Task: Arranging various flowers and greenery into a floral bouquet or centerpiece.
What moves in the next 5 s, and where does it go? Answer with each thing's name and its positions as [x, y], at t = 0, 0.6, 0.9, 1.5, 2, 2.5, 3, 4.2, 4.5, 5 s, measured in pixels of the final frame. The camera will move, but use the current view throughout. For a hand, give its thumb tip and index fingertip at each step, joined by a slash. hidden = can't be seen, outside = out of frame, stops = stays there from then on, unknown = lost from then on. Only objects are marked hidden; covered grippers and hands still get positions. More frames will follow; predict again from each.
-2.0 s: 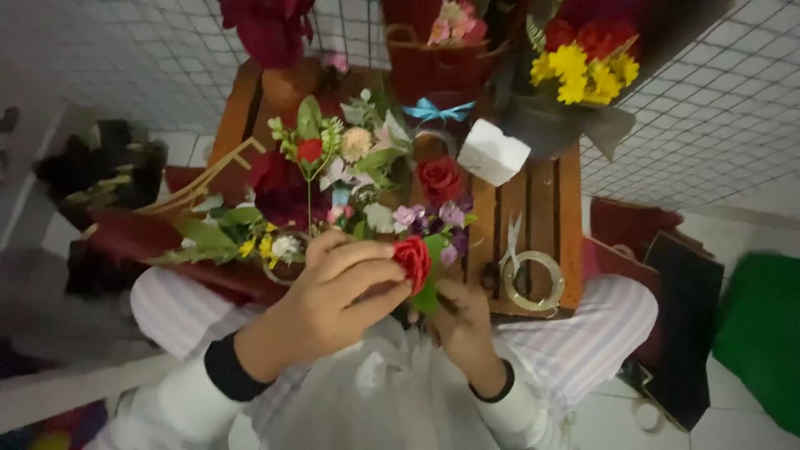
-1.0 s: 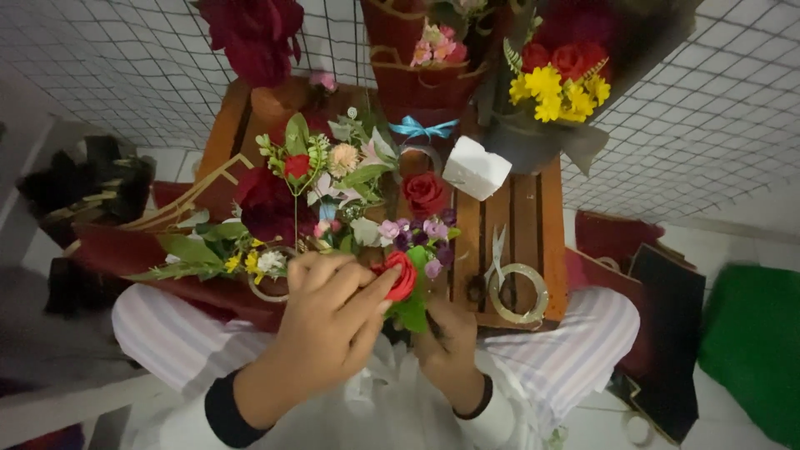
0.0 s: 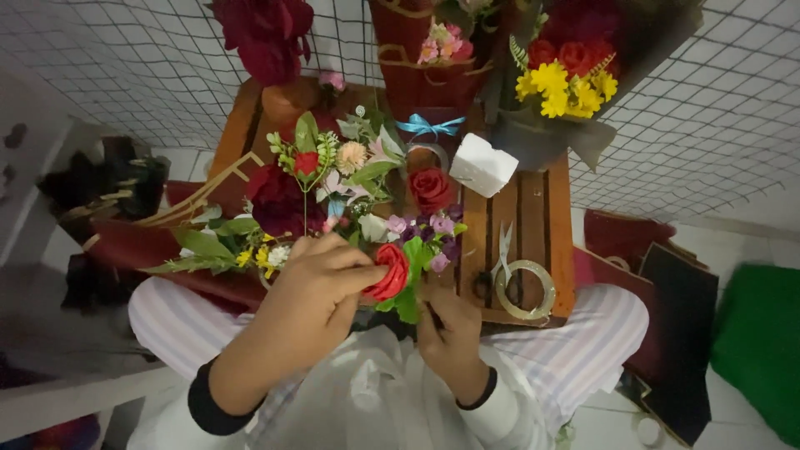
red rose with green leaves: [390, 275] [386, 276] [392, 278] [401, 277] [400, 271] [391, 265] [383, 268] [419, 259] [416, 267] [415, 274]
left hand: [352, 295]/[389, 278] [365, 301]/[375, 294] [371, 306]/[383, 296] [386, 300]/[409, 279] [406, 308]/[404, 284] [388, 296]/[403, 278] [373, 272]/[391, 244] [401, 281]/[419, 272] [391, 279]/[406, 278] [388, 282]/[388, 286]
right hand: [420, 308]/[414, 295] [415, 311]/[406, 294] [417, 310]/[409, 293] [412, 312]/[404, 303] [413, 307]/[402, 295] [406, 307]/[397, 301] [400, 309]/[398, 315] [410, 272]/[407, 253] [436, 273]/[439, 247] [444, 301]/[423, 288]

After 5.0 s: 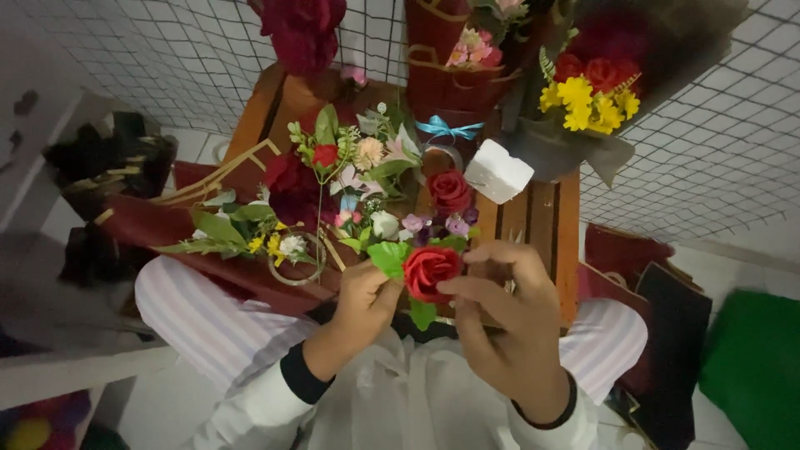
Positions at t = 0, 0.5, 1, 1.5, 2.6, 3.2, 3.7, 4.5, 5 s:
red rose with green leaves: [431, 274] [425, 274] [426, 283] [427, 278] [423, 252] [411, 257] [417, 272] [418, 268] [412, 259]
left hand: [401, 280]/[400, 283] [397, 280]/[395, 287] [389, 282]/[404, 272] [397, 278]/[401, 278] [386, 273]/[393, 272] [375, 271]/[384, 264] [377, 276]/[393, 260] [380, 281]/[390, 278] [383, 276]/[385, 276]
right hand: [462, 302]/[443, 288] [463, 284]/[453, 266] [447, 278]/[455, 276] [441, 269]/[462, 282] [400, 263]/[442, 275] [454, 285]/[428, 261] [438, 269]/[441, 266] [425, 279]/[436, 283] [435, 287]/[425, 269]

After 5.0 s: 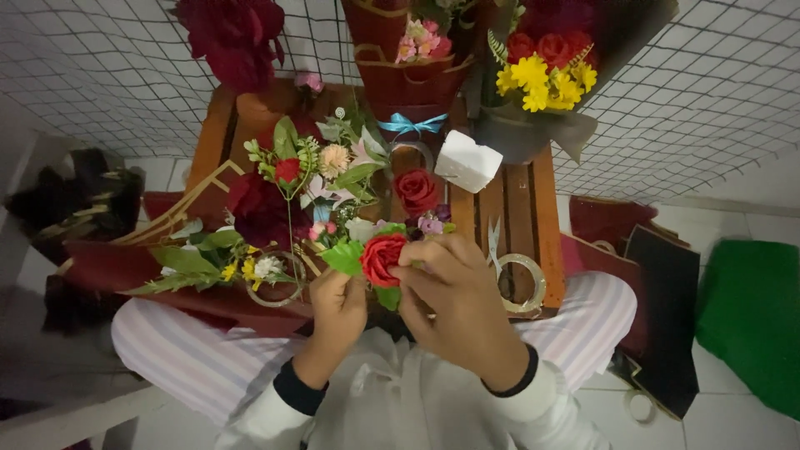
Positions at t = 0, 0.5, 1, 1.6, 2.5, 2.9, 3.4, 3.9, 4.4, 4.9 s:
red rose with green leaves: [384, 261] [385, 259] [382, 269] [393, 279] [390, 276] [393, 279] [390, 275] [394, 281] [393, 283] [387, 277]
left hand: [360, 280]/[363, 280] [361, 276]/[375, 275] [361, 287]/[364, 291] [353, 303]/[372, 294] [370, 302]/[376, 303] [370, 305]/[373, 307] [368, 305]/[369, 309] [368, 303]/[367, 312] [368, 304]/[365, 312] [362, 305]/[361, 309]
right hand: [404, 288]/[390, 272] [404, 269]/[392, 269] [408, 273]/[394, 262] [422, 292]/[406, 279] [400, 300]/[396, 284] [402, 307]/[400, 295] [405, 301]/[398, 281] [420, 300]/[401, 282] [410, 299]/[403, 273] [405, 309]/[384, 286]

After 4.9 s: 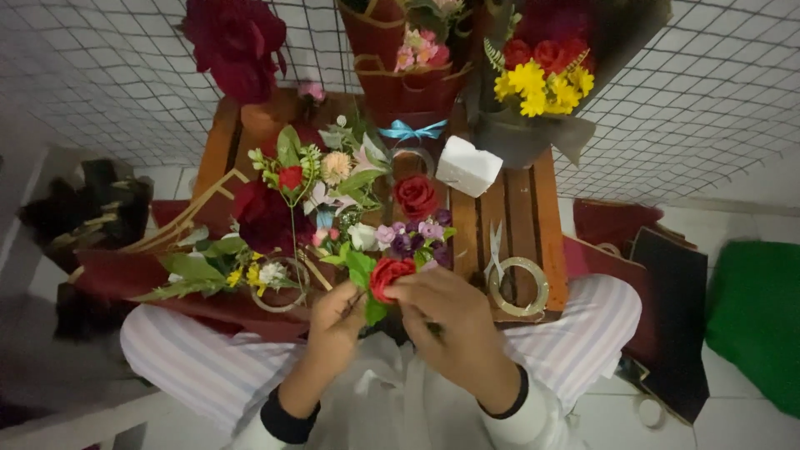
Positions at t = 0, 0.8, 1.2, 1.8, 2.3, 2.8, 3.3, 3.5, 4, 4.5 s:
left hand: [366, 308]/[365, 312] [363, 307]/[367, 302] [375, 306]/[375, 300] [379, 306]/[379, 305] [376, 306]/[380, 300] [376, 298]/[383, 286] [375, 300]/[380, 291] [374, 299]/[378, 295] [374, 298]/[376, 294] [369, 302]/[381, 281]
right hand: [408, 312]/[386, 290] [391, 298]/[408, 291] [394, 301]/[396, 274] [411, 300]/[385, 287] [385, 303]/[378, 272] [394, 305]/[374, 287] [392, 302]/[376, 286] [393, 301]/[380, 283] [398, 292]/[375, 255] [385, 290]/[401, 284]

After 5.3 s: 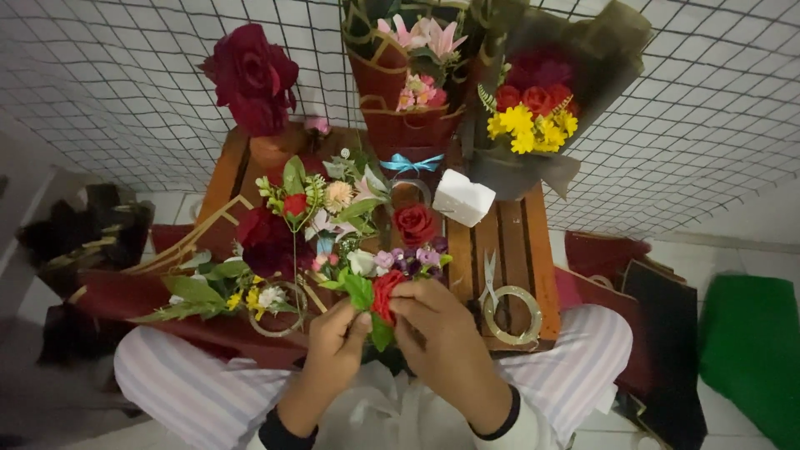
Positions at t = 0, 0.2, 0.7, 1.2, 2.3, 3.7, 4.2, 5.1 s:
red rose with green leaves: [386, 297] [388, 297] [386, 304] [386, 308] [380, 328] [387, 304] [393, 299] [395, 292]
left hand: [367, 317]/[369, 318] [367, 322]/[370, 323] [368, 326]/[358, 340] [372, 334]/[373, 337] [373, 332]/[381, 323] [375, 327]/[384, 312] [375, 320]/[386, 310] [367, 315]/[379, 303]
right hand: [397, 324]/[387, 305] [403, 325]/[390, 307] [395, 311]/[380, 288] [385, 311]/[382, 301] [387, 324]/[387, 280] [381, 326]/[388, 297] [373, 302]/[397, 304] [356, 312]/[404, 289]

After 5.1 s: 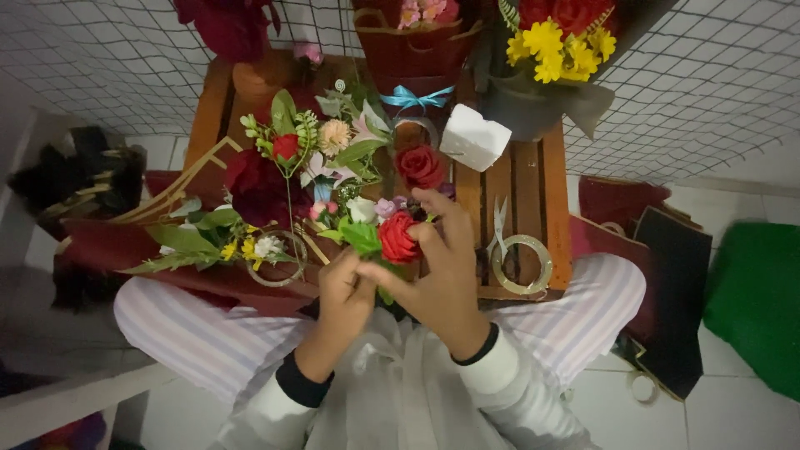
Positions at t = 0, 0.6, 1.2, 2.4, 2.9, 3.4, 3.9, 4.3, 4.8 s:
red rose with green leaves: [398, 239] [396, 243] [405, 232] [412, 225] [413, 234] [419, 231] [412, 227] stops
left hand: [368, 263]/[381, 250] [365, 259]/[382, 250] [378, 261]/[382, 258] [388, 261]/[391, 260] [390, 267]/[400, 269] [386, 257]/[404, 248] [377, 253]/[398, 254] stops
right hand: [354, 262]/[406, 237] [386, 238]/[404, 264] [380, 248]/[412, 237] [399, 243]/[411, 237] [408, 260]/[411, 246] [396, 237]/[423, 237] [416, 226]/[409, 245] [433, 222]/[416, 249] [409, 238]/[420, 246]

